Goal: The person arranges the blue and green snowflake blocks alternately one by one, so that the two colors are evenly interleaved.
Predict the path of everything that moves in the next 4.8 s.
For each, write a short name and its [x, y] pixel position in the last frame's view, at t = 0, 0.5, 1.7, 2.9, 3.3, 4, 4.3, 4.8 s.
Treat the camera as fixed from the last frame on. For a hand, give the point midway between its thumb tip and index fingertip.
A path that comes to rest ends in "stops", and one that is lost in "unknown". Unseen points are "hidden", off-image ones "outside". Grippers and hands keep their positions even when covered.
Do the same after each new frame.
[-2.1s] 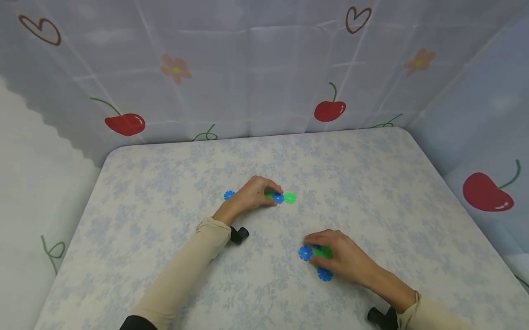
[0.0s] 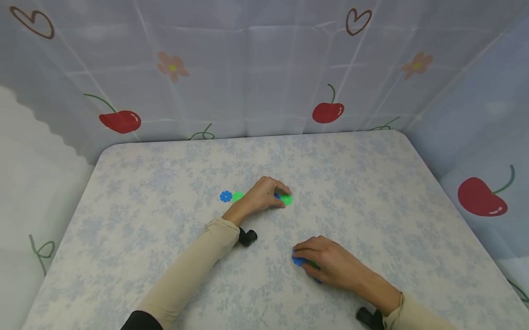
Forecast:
blue snowflake block: [298, 259] [301, 230] [300, 201] stops
right hand: [299, 262] [301, 231] [300, 202] [300, 201] [301, 202] [321, 240] [323, 249] [323, 251]

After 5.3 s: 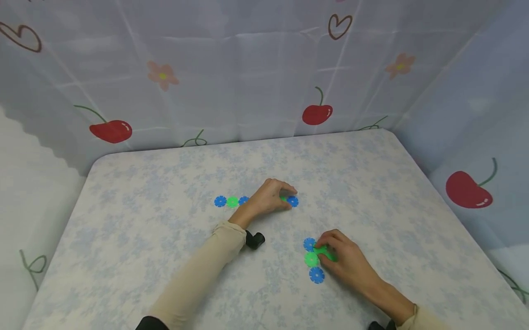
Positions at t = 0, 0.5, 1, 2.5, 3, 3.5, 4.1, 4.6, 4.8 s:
green snowflake block: [321, 249] [320, 250] [315, 230] [305, 201] stops
right hand: [319, 253] [318, 252] [315, 233] [306, 203] [305, 203] [307, 200] [313, 231] [313, 243] [312, 245]

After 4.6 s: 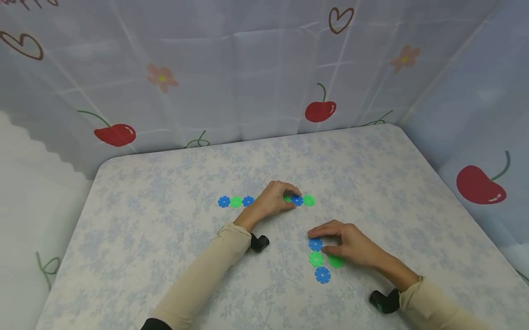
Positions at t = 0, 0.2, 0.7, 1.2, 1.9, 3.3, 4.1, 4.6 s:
blue snowflake block: [315, 244] [315, 245] [318, 243] [319, 243] [318, 243] [321, 214] [322, 201] [321, 201]
left hand: [301, 201] [301, 201] [308, 201] [313, 202] stops
right hand: [316, 243] [316, 244] [317, 244] [317, 245] [317, 244] [322, 214] [322, 201] [322, 201]

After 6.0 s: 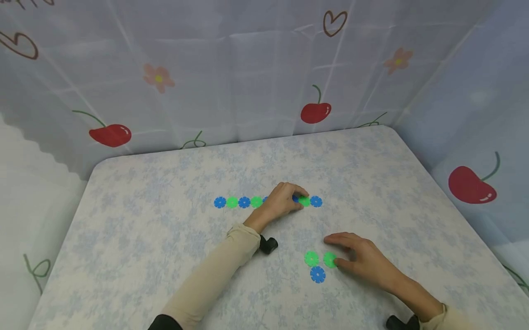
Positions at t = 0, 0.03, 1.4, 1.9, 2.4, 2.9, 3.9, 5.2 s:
green snowflake block: [331, 260] [331, 260] [336, 262] [335, 257] [331, 236] [327, 217] [330, 201] [328, 202]
left hand: [309, 202] [309, 202] [321, 201] stops
right hand: [331, 250] [331, 251] [332, 265] [335, 259] [332, 237] [329, 217] [329, 201] [335, 214]

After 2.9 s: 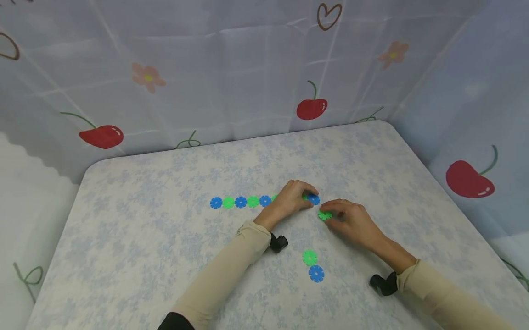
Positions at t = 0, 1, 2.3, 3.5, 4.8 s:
green snowflake block: [325, 215] [327, 199] stops
blue snowflake block: [317, 273] [317, 273] [317, 273] [315, 277] [324, 265]
right hand: [326, 216] [326, 199] [333, 213] [315, 281] [323, 267]

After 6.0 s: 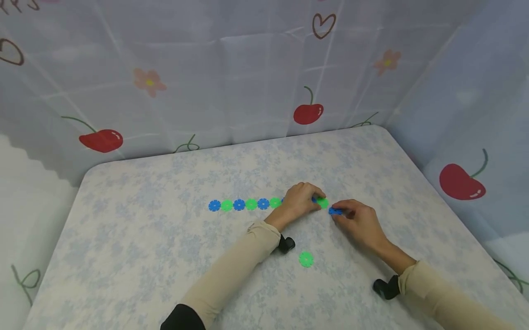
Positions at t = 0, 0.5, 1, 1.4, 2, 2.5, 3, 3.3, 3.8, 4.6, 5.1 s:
green snowflake block: [307, 259] [307, 259] [307, 259] [307, 259] [307, 259] [307, 258] [310, 264] [313, 266] [326, 261] [346, 225] [350, 207]
left hand: [326, 203] [327, 202] [326, 202] [326, 202] [326, 202] [326, 201] [339, 202] stops
right hand: [335, 212] [335, 203] [334, 203] [332, 208] [310, 258] [308, 261] [310, 267] [312, 269] [326, 262] [346, 225] [351, 207]

